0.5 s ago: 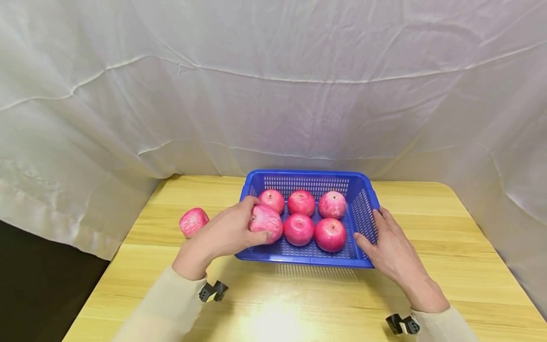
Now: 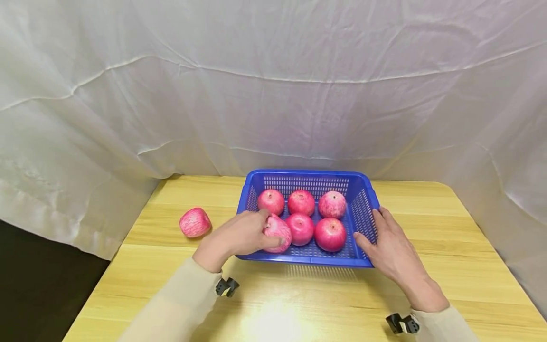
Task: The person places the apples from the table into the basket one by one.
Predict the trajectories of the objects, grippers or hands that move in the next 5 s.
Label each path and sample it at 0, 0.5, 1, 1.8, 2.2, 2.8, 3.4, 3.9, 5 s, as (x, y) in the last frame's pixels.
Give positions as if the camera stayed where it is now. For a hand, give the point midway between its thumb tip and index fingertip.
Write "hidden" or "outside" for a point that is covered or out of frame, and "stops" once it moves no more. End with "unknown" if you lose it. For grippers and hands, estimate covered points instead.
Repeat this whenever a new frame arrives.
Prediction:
streaked pink apple: (274, 235) (286, 236) (285, 237) (285, 237) (265, 235) (278, 238) (288, 240) stops
left hand: (278, 231) (292, 239) (294, 236) (293, 235) (275, 234) (282, 231) (285, 237) (289, 238) (287, 241)

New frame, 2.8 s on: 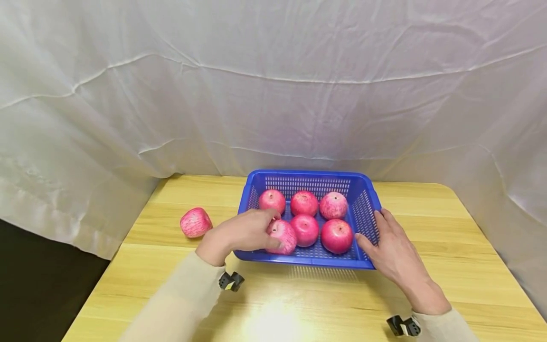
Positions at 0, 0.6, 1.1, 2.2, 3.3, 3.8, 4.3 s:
streaked pink apple: (280, 237) (290, 240) stops
left hand: (283, 231) (287, 237) (291, 238) (288, 241) (300, 233) (303, 237) (299, 235)

